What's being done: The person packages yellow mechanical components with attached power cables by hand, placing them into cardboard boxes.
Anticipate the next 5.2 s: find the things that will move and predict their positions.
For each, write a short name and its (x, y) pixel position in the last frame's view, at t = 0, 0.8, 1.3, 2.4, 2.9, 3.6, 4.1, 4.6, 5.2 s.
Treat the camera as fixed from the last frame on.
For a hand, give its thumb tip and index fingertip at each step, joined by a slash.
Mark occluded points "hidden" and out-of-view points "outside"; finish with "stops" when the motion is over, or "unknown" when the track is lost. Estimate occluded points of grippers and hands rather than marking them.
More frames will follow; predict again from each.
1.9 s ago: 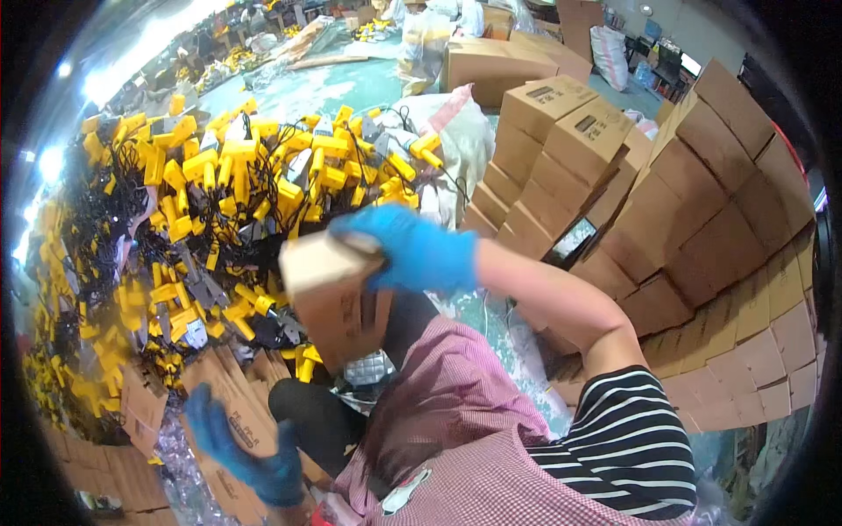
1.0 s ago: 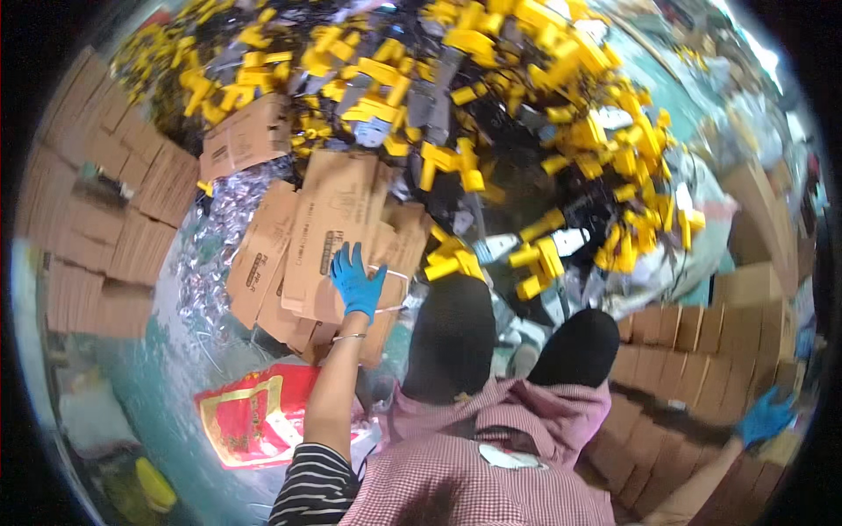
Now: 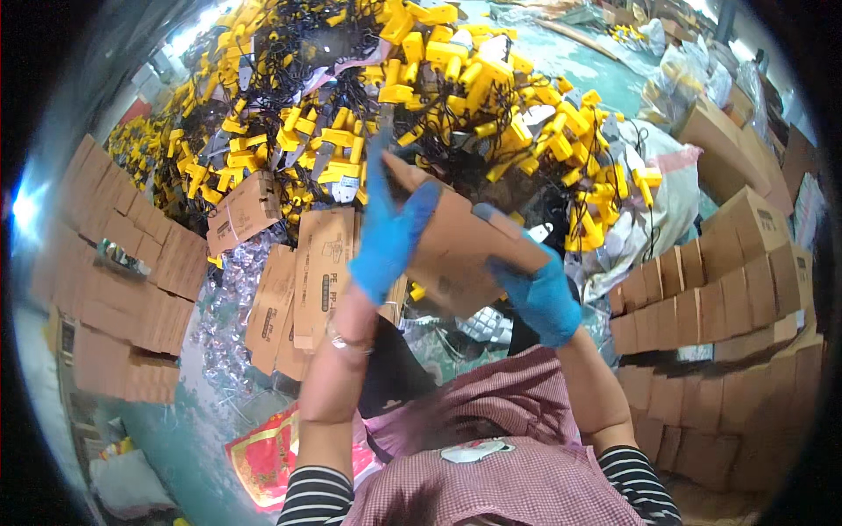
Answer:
brown cardboard box: (458, 243) (478, 348) (474, 364) (357, 411) (459, 338) (447, 308) (431, 328) (425, 327) (409, 344)
yellow welding tool with black cable: (518, 256) (518, 256) (518, 256) (518, 256) (518, 256) (518, 256) (518, 256) (561, 235) (514, 258)
dark metal stand: hidden hidden hidden (532, 305) (530, 333) (519, 279) hidden hidden hidden
left hand: (428, 188)/(384, 142) (463, 352)/(455, 309) (462, 397)/(470, 353) (243, 347)/(244, 369) (444, 398)/(431, 316) (441, 354)/(432, 288) (443, 380)/(418, 308) (430, 375)/(418, 306) (425, 388)/(408, 328)
right hand: (499, 260)/(491, 227) (506, 353)/(504, 314) (487, 361)/(495, 330) (543, 301)/(547, 294) (534, 337)/(539, 335) (545, 282)/(541, 269) (476, 286)/(477, 287) (576, 245)/(577, 236) (487, 303)/(492, 302)

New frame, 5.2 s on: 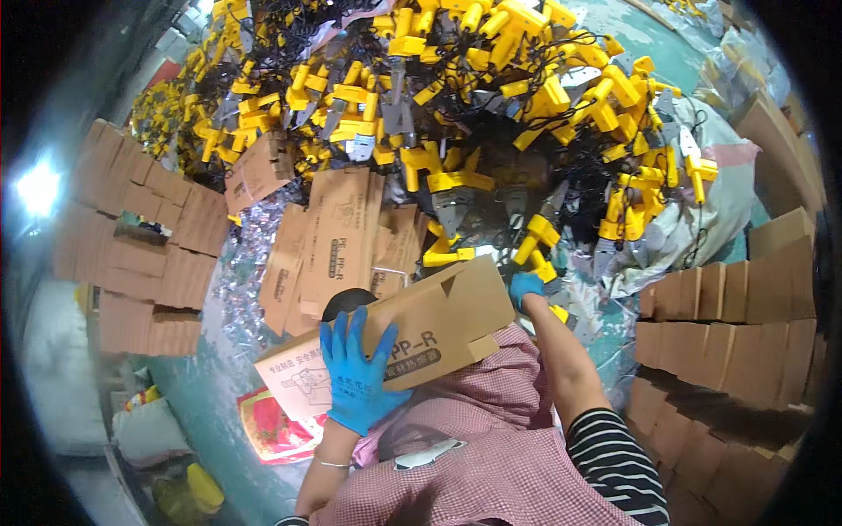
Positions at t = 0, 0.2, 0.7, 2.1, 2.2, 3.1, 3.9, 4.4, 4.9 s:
brown cardboard box: (392, 342) (386, 342) (427, 328) (428, 341) (436, 352) (496, 351) (509, 313) (475, 335) (499, 327)
yellow welding tool with black cable: (539, 237) (548, 251) (623, 393) (609, 349) (571, 340) hidden hidden hidden hidden
left hand: (408, 387)/(391, 327) (409, 385)/(390, 325) (415, 374)/(408, 307) (424, 389)/(439, 321) (439, 395)/(459, 327) (494, 336)/(491, 283) (443, 346)/(467, 303) (453, 368)/(437, 322) (469, 375)/(477, 312)
right hand: (505, 283)/(511, 281) (506, 308)/(516, 301) (658, 326)/(653, 315) (738, 315)/(724, 346) (708, 292)/(694, 321) (623, 325)/(602, 337) (590, 424)/(569, 402) (487, 385)/(493, 368) (504, 388)/(500, 354)

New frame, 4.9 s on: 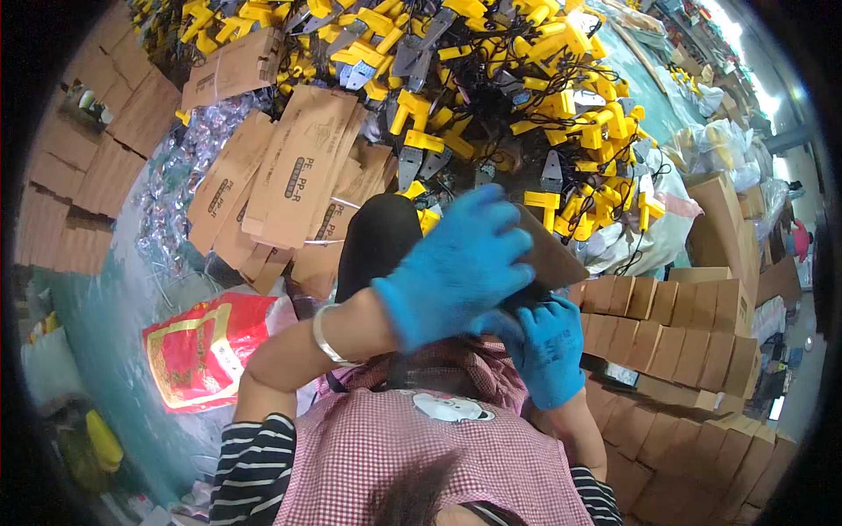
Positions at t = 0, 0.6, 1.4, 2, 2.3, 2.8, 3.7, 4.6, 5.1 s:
brown cardboard box: (520, 270) (432, 258) (499, 277) (498, 283) (425, 253) (542, 256) (536, 269) (538, 304) (540, 343)
red and gold sack: (217, 350) (217, 350) (198, 340) (211, 343) (212, 353) stops
small clear bag of metal parts: hidden hidden hidden hidden (288, 342) (501, 280) hidden hidden hidden
left hand: (488, 311)/(513, 250) (454, 310)/(459, 247) (291, 357)/(294, 357) (293, 362)/(297, 365) (290, 340)/(289, 334) (460, 303)/(462, 259) (428, 309)/(455, 277) (476, 264)/(487, 247) (509, 273)/(518, 264)
right hand: (501, 331)/(508, 296) (530, 331)/(532, 305) (601, 297)/(592, 276) (589, 320)/(585, 287) (530, 320)/(524, 295) (501, 355)/(498, 325) (502, 324)/(507, 278) (478, 341)/(482, 326) (472, 332)/(454, 337)

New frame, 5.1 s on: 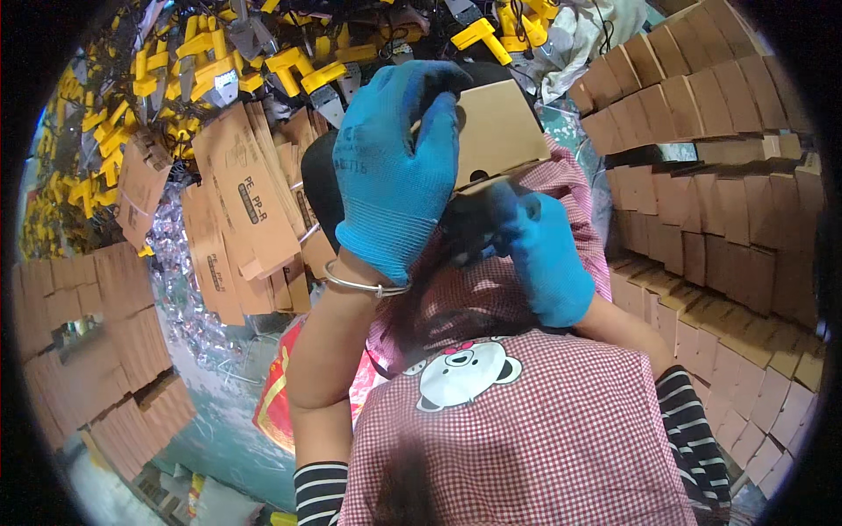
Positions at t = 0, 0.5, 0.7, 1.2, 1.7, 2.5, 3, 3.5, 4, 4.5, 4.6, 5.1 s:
brown cardboard box: (484, 134) (490, 135) (491, 136) (499, 136) (472, 143) hidden (721, 20) hidden hidden hidden hidden hidden
brown cardboard box: (245, 188) (245, 188) (245, 188) (245, 188) (245, 188) (245, 188) (246, 185) (256, 199) outside (454, 105) (429, 128) (463, 183)
left hand: (448, 101)/(451, 82) (454, 109)/(460, 91) (451, 115)/(457, 91) (444, 125)/(461, 98) (463, 210)/(462, 120) (299, 134)/(266, 116) (299, 184)/(256, 190) (305, 222)/(282, 209) (224, 46)/(150, 38) (391, 154)/(376, 102) (367, 165)/(349, 115) (477, 252)/(434, 182)
right hand: (471, 198)/(464, 218) (475, 168)/(448, 216) (476, 179)/(450, 230) (477, 182)/(454, 239) (542, 217)/(533, 202) unknown

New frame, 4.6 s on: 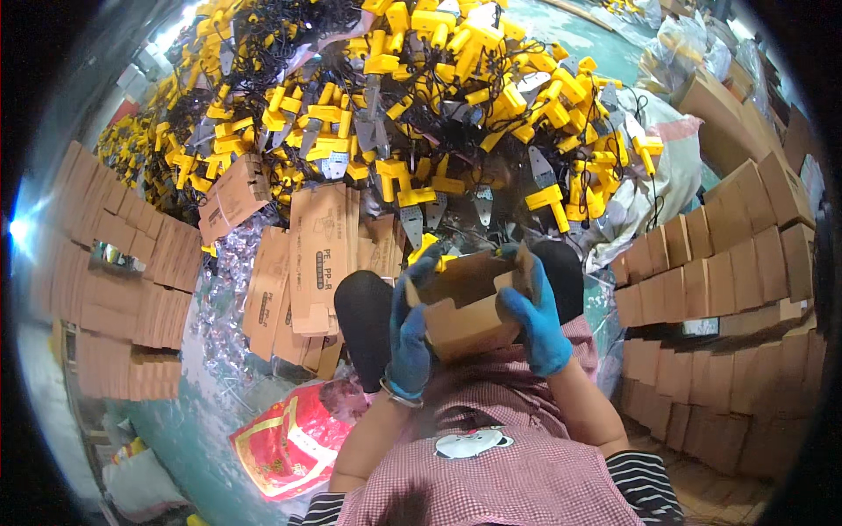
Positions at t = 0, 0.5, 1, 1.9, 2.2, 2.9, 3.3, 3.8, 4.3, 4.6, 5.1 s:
brown cardboard box: (471, 302) (479, 346) (469, 356) (361, 387) (400, 346) (413, 312) (402, 317) (439, 293) (439, 298) (439, 288) (490, 324)
yellow welding tool with black cable: (545, 196) (545, 196) (545, 196) (545, 196) (545, 196) (545, 196) (545, 196) (545, 196) (536, 212) (601, 238) (575, 306)
dark metal stand: hidden hidden hidden hidden (527, 239) (527, 239) (529, 256) (524, 255) hidden hidden hidden
left hand: (428, 309)/(427, 264) (478, 385)/(465, 331) (460, 390)/(462, 341) (231, 350)/(222, 347) (389, 402)/(359, 323) (404, 368)/(386, 305) (404, 367)/(380, 311) (437, 344)/(431, 281) (432, 350)/(424, 289) (427, 336)/(424, 271) (472, 375)/(490, 306)
right hand: (504, 298)/(511, 249) (520, 334)/(505, 310) (487, 352)/(489, 311) (532, 259)/(533, 260) (514, 259)/(518, 260) (535, 244)/(541, 234) (539, 239)/(536, 249) (533, 285)/(528, 255) (546, 240)/(557, 227) (624, 272)/(632, 248) (616, 300)/(613, 270)

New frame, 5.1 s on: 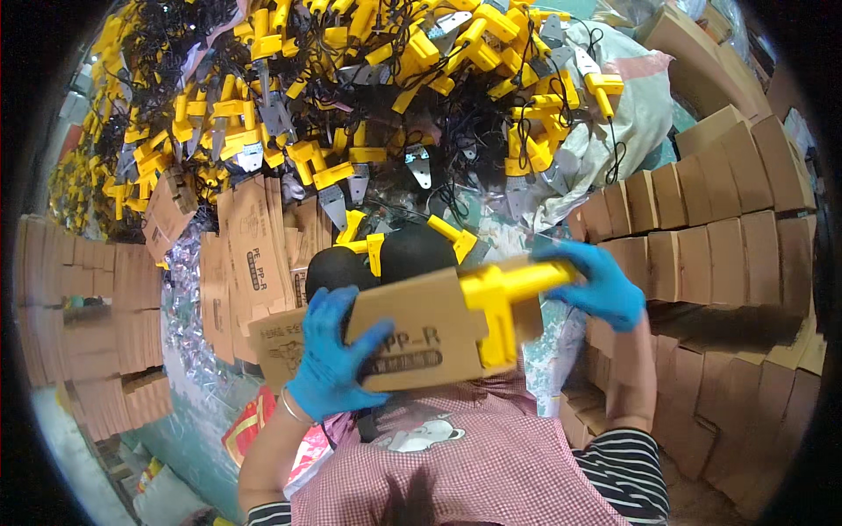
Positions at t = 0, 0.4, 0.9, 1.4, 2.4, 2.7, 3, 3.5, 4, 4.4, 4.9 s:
brown cardboard box: (395, 334) (402, 322) (410, 279) (389, 275) (386, 277) (358, 277) (370, 286) (359, 287) (335, 329) (331, 310) (350, 324)
small clear bag of metal parts: hidden hidden hidden hidden hidden (334, 385) (267, 326) (362, 316) hidden hidden hidden
left hand: (384, 388)/(385, 322) (394, 343)/(377, 283) (394, 319)/(402, 232) (378, 346)/(363, 294) (289, 320)/(288, 315) (338, 373)/(331, 366) (266, 348)/(250, 337) (337, 320)/(315, 277) (318, 378)/(313, 312) (312, 332)/(315, 297) (323, 356)/(314, 345)
right hand: (550, 293)/(546, 256) (561, 280)/(562, 270) (686, 291)/(673, 286) (433, 381)/(414, 370) (426, 288)/(399, 269) (419, 296)/(364, 276) (502, 300)/(461, 259) (402, 291)/(411, 227) (380, 350)/(360, 303) (367, 317)/(333, 290) (395, 370)/(370, 369)

